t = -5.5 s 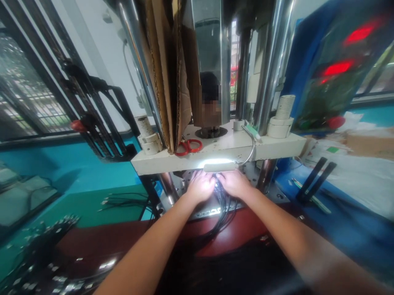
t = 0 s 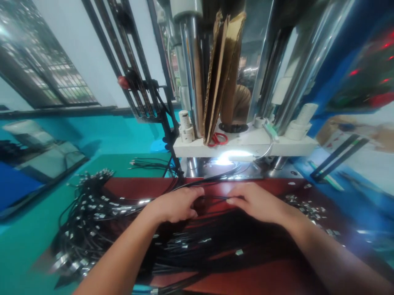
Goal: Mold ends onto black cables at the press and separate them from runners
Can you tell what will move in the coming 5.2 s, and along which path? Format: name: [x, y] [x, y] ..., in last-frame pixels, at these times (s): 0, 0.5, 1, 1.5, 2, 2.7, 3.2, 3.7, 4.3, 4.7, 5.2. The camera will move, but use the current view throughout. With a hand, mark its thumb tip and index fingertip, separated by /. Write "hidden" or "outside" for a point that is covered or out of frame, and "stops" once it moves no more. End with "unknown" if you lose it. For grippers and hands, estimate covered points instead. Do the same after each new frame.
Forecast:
bunch of black cables with metal plugs: [212, 198] [215, 198] [215, 204] [228, 180] [272, 251] [322, 257] [262, 201] [267, 212] [271, 209] [266, 232] [271, 263]
left hand: [196, 215]/[201, 206] [197, 212]/[205, 202] [196, 212]/[202, 207] [203, 190]/[208, 187] outside/[271, 282] [335, 285]/[330, 240] [295, 198]/[296, 194] [302, 220]/[303, 206] [295, 210]/[295, 211] [293, 226]/[299, 226] [291, 266]/[289, 260]
right hand: [229, 199]/[229, 205] [232, 200]/[228, 200] [234, 207]/[229, 203] [264, 183]/[259, 181] [293, 190]/[293, 195] [366, 207]/[356, 210] unknown

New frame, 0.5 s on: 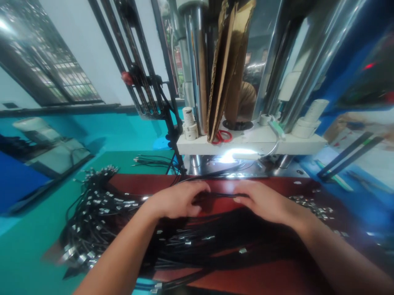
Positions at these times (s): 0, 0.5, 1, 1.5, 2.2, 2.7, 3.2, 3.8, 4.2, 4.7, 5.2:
bunch of black cables with metal plugs: [219, 196] [218, 202] [232, 178] [277, 250] [330, 258] [269, 200] [274, 211] [278, 208] [272, 232] [276, 263] [274, 247]
left hand: [200, 209]/[208, 199] [199, 209]/[205, 205] [206, 187]/[212, 185] outside/[276, 281] [345, 288]/[340, 241] [305, 197]/[306, 194] [312, 220]/[313, 206] [303, 210]/[303, 211] [301, 226]/[307, 226] [297, 266]/[295, 260] [291, 242]/[287, 238]
right hand: [236, 198]/[232, 198] [238, 206]/[232, 201] [268, 181]/[264, 179] [299, 189]/[299, 195] [380, 208]/[368, 211] unknown

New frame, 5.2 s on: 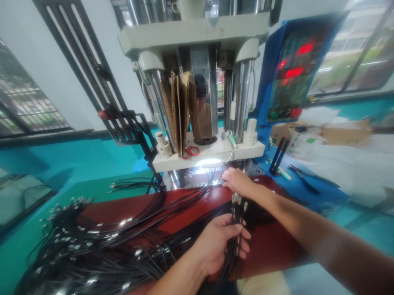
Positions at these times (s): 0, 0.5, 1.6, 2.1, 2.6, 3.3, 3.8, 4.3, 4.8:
bunch of black cables with metal plugs: [234, 234] [242, 248] [242, 242] [244, 245] [244, 246] [237, 244] stops
long metal plug holder bar: hidden [259, 192] [254, 205] [252, 206] [250, 206] [253, 209] [254, 209] [252, 212] [248, 210]
left hand: [244, 226]/[243, 224] [252, 242]/[250, 245] [261, 233]/[256, 243] [262, 235]/[259, 247] [262, 239]/[260, 250] [248, 230]/[246, 225] [255, 228]/[246, 229] [259, 233]/[255, 236] [260, 232]/[252, 237]
right hand: [224, 184]/[225, 184] [274, 209]/[265, 208] [269, 212]/[255, 202] [266, 214]/[254, 203] [261, 216]/[251, 206] [264, 215]/[255, 206] [264, 215]/[254, 206] [261, 216]/[251, 206] [258, 216]/[249, 207]

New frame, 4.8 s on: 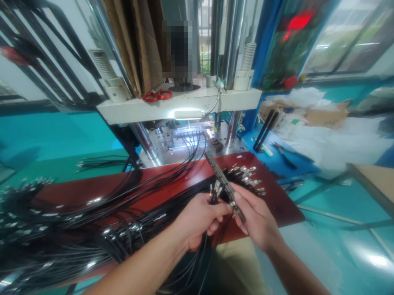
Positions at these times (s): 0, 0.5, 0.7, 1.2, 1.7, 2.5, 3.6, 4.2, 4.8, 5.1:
bunch of black cables with metal plugs: [209, 218] [207, 214] [204, 214] [204, 215] [205, 216] [207, 215] [201, 215] [203, 216] [195, 213] [195, 213]
left hand: [235, 206]/[226, 211] [223, 204]/[221, 197] [217, 199]/[214, 195] [225, 199]/[219, 206] [223, 199]/[219, 208] [228, 199]/[223, 204] [215, 186]/[215, 194] [226, 193]/[217, 201] [209, 184]/[206, 187] [217, 186]/[211, 195]

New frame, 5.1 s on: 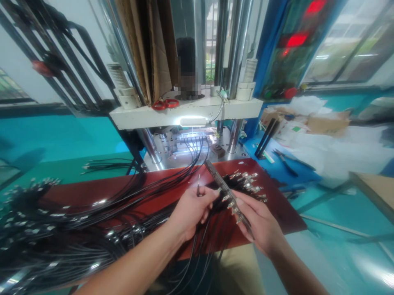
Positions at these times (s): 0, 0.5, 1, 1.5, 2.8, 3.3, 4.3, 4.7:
bunch of black cables with metal plugs: [198, 217] [199, 216] [202, 214] [201, 215] [204, 227] [207, 226] [199, 220] [188, 217]
left hand: [220, 191]/[213, 200] [220, 193]/[212, 200] [205, 188]/[208, 190] [210, 190]/[211, 193] [213, 200]/[215, 208] [210, 194]/[218, 211] [215, 204]/[207, 202] [186, 192]/[188, 185]

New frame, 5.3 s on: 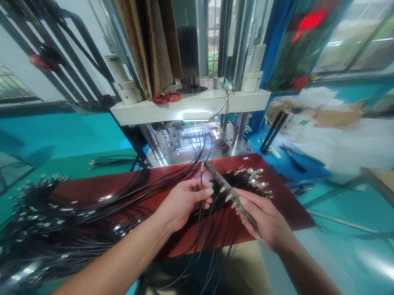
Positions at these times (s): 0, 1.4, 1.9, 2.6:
bunch of black cables with metal plugs: [202, 211] [192, 212] [193, 214] [196, 214]
left hand: [214, 192]/[209, 189] [200, 173]/[195, 174] [205, 184]/[200, 189] [212, 186]/[209, 196]

